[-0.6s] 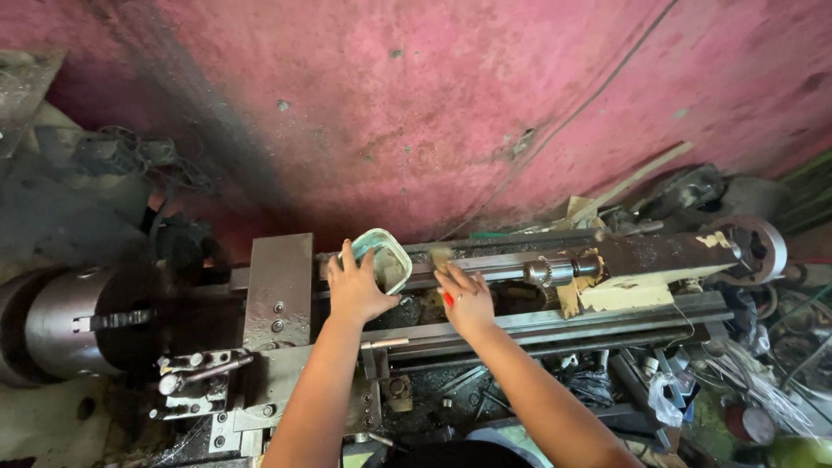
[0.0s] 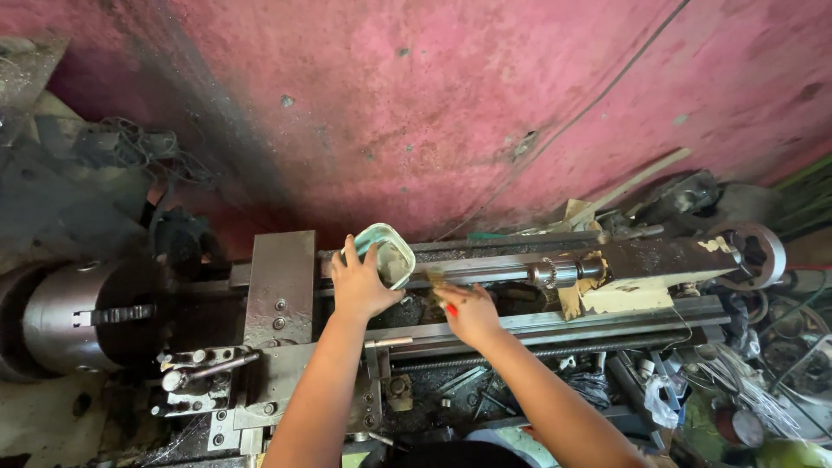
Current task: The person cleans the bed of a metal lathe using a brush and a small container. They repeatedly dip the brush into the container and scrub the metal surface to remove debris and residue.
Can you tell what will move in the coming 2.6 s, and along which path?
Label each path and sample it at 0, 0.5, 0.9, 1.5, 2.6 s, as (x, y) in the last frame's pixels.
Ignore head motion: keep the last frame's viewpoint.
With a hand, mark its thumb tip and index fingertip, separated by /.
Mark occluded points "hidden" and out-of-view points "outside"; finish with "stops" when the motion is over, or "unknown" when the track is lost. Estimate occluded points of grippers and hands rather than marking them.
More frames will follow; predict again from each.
small square plastic container: (383, 256) (383, 257) (383, 257) (379, 259) (365, 258)
red-handled brush: (442, 291) (457, 283) (458, 286) (488, 265) (416, 278)
left hand: (404, 296)/(374, 247) (403, 296)/(373, 249) (403, 298)/(373, 249) (400, 298)/(370, 249) (385, 296)/(353, 239)
right hand: (444, 308)/(434, 295) (466, 304)/(449, 284) (461, 302)/(451, 288) (485, 284)/(480, 268) (422, 295)/(406, 278)

